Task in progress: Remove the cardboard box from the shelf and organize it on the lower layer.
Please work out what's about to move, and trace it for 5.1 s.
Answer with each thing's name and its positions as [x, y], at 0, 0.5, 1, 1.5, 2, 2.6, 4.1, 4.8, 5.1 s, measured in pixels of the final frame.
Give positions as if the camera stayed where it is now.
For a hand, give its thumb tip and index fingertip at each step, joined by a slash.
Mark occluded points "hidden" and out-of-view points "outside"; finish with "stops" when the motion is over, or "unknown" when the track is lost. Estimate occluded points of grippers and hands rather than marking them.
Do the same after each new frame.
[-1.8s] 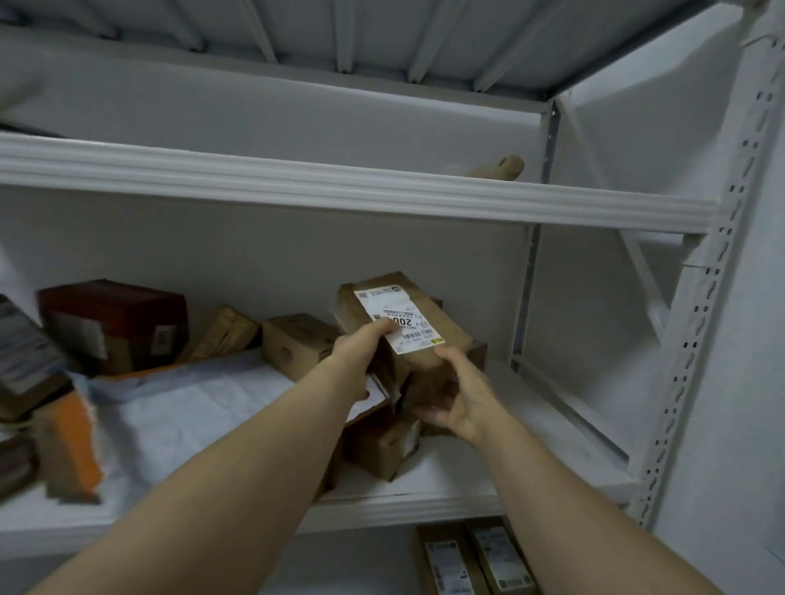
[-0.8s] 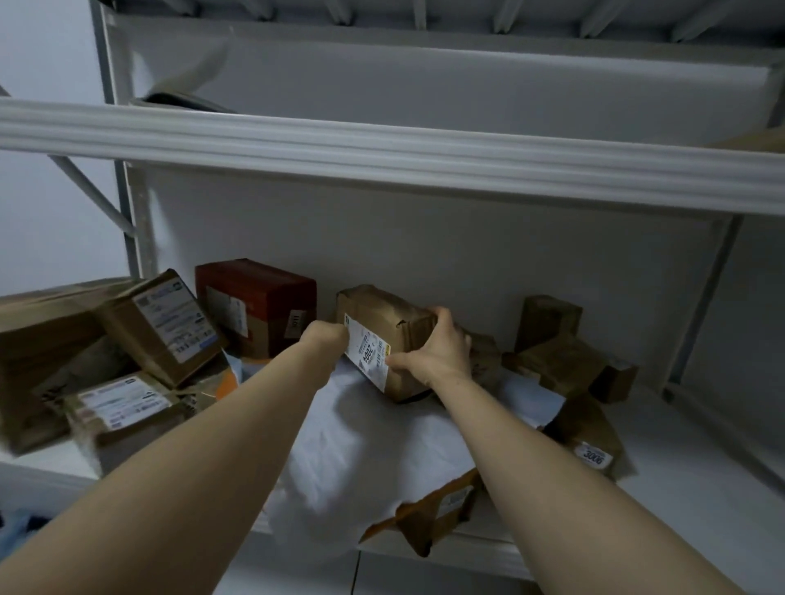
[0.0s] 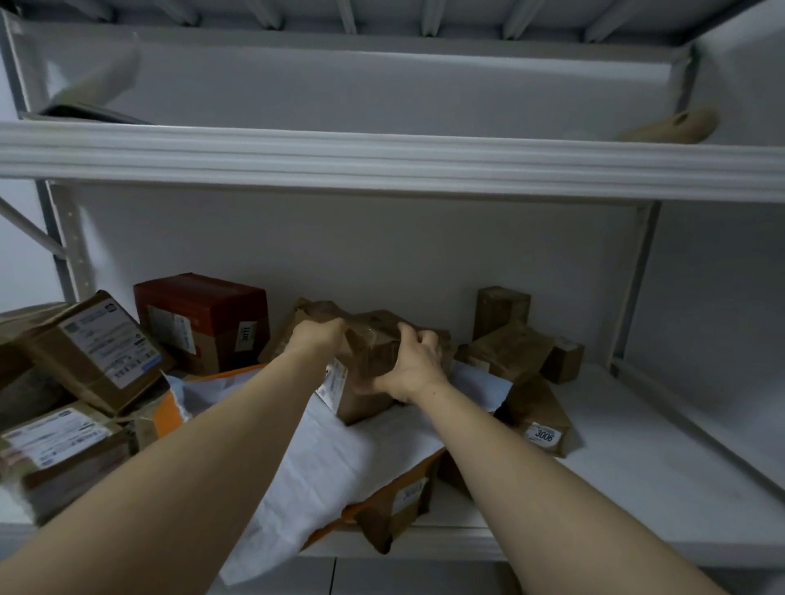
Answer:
brown cardboard box with 2004 label: [341, 366] [367, 374] stops
long tape-wrapped cardboard box: [509, 351] [509, 351] [509, 351] [521, 349] [526, 350] [696, 388] [662, 409] [651, 392] [687, 394]
left hand: [343, 325]/[328, 336] [471, 324]/[449, 299] [542, 395]/[524, 381] [541, 379]/[495, 326] [541, 377]/[499, 316] [724, 461]/[633, 363] [650, 393]/[651, 407] [719, 397]/[674, 411] [743, 423]/[687, 405]
right hand: [359, 381]/[401, 319] [481, 407]/[508, 373] [584, 450]/[582, 441] [570, 397]/[571, 383] [575, 396]/[574, 385] [694, 415]/[713, 412] [742, 460]/[742, 441] [765, 446]/[746, 428] [766, 456]/[746, 452]

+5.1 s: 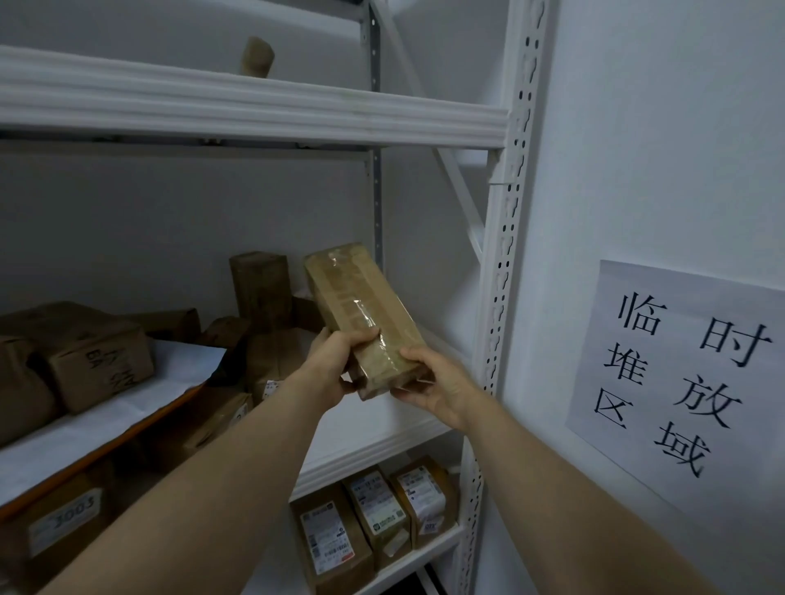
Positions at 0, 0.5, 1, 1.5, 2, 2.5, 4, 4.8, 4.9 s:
long tape-wrapped cardboard box: [365, 319] [375, 322] [364, 323] [349, 327] [369, 351] [431, 375] outside [238, 583] [244, 578]
left hand: [381, 332]/[360, 328] [380, 332]/[372, 327] [380, 317]/[367, 323] [370, 324]/[329, 329] [369, 316]/[373, 355] [442, 381]/[420, 372] outside outside outside
right hand: [394, 354]/[398, 354] [394, 369]/[395, 359] [382, 379]/[390, 363] [380, 346]/[413, 336] [422, 322]/[413, 354] [462, 369]/[460, 381] outside/[314, 594] outside outside

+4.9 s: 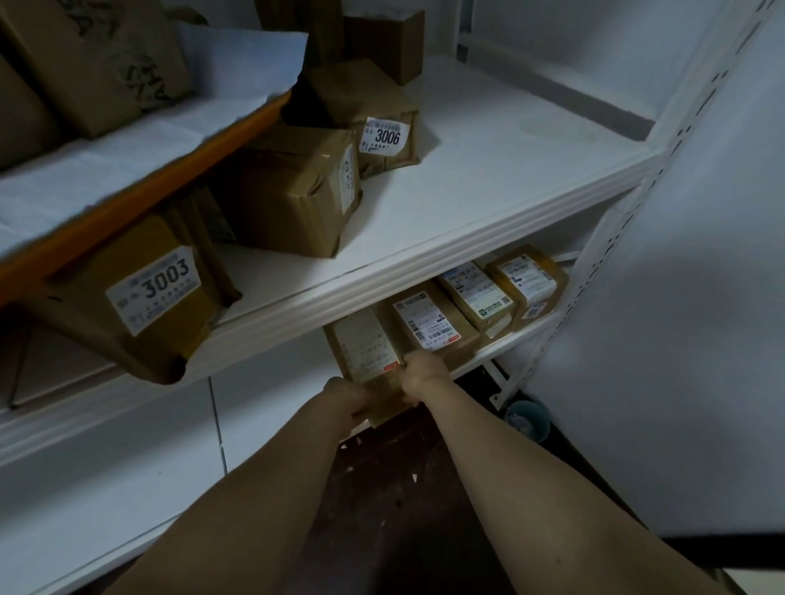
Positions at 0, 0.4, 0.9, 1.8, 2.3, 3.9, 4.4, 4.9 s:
long tape-wrapped cardboard box: [369, 357] [380, 346] [381, 341] stops
small cardboard box with white shipping label: [384, 44] [384, 44] [384, 44] [384, 44] [396, 37] [465, 66] [449, 88] [449, 104]
left hand: [382, 398]/[367, 393] [388, 379]/[356, 362] [395, 367]/[388, 362] [507, 92]/[500, 105] outside unknown
right hand: [398, 371]/[399, 373] [412, 366]/[413, 354] [423, 360]/[412, 345] [540, 101]/[516, 89] [460, 27]/[461, 25] outside/[543, 7] outside [570, 4]/[512, 67]

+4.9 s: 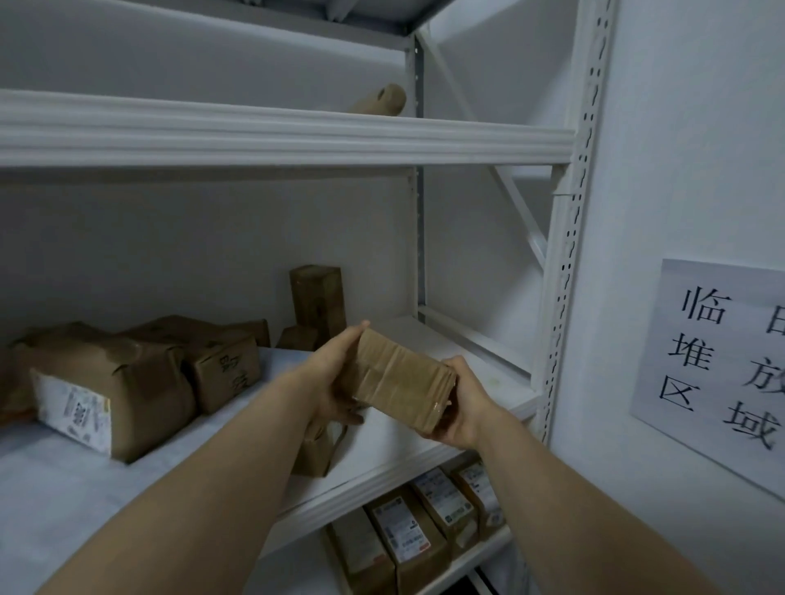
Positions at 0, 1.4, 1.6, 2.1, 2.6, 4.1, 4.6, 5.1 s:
small cardboard box with white shipping label: [397, 379] [401, 354] [407, 348] [409, 347] [451, 359] [393, 578] outside [313, 592]
left hand: [376, 328]/[376, 364] [391, 368]/[392, 368] [398, 385]/[390, 378] [411, 405]/[354, 325] [483, 378]/[408, 328] [411, 563]/[397, 581] outside outside
right hand: [433, 365]/[414, 385] [384, 418]/[447, 319] [403, 406]/[427, 337] [393, 392]/[438, 350] [449, 403]/[490, 329] outside/[419, 580] outside outside

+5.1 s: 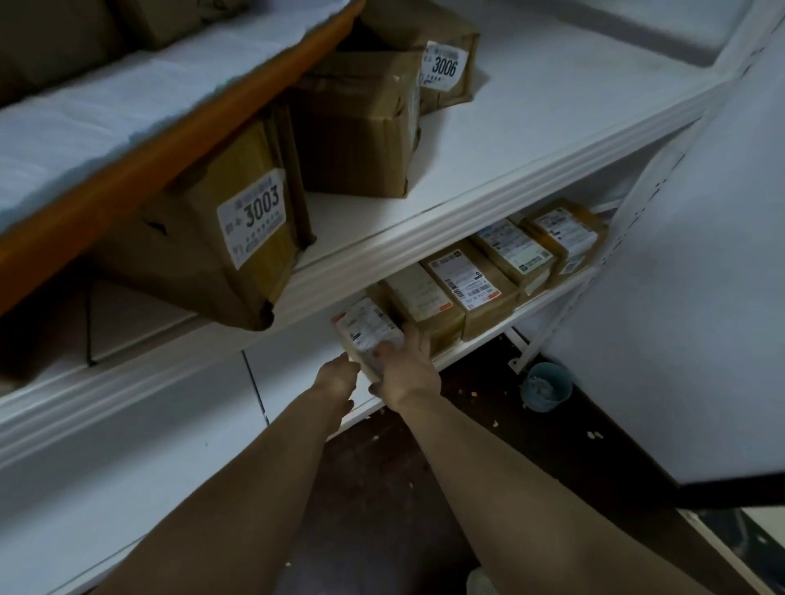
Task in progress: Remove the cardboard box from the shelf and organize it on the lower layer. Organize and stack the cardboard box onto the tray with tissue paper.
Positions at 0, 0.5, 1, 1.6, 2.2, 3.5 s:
orange tray lined with white tissue paper: [123, 129] [123, 129] [123, 129] [123, 129] [44, 152] [406, 48]
left hand: [355, 362]/[362, 360] [366, 345]/[372, 350] [451, 309]/[479, 328] unknown
right hand: [375, 380]/[379, 349] [391, 377]/[370, 340] [471, 333]/[460, 320] [352, 294]/[303, 334] outside unknown

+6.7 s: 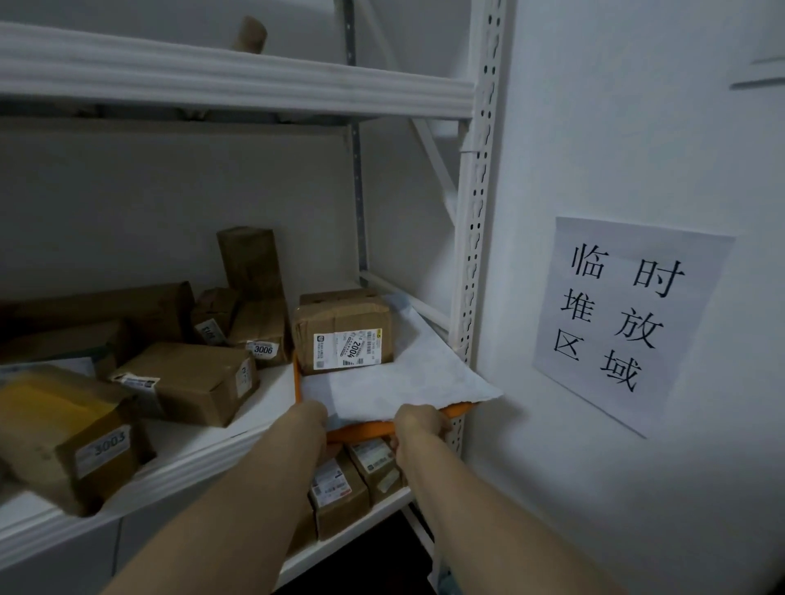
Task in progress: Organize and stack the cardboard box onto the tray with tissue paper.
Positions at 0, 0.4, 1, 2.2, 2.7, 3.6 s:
orange tray lined with white tissue paper: hidden [395, 385] [384, 363] hidden [381, 344] [381, 344]

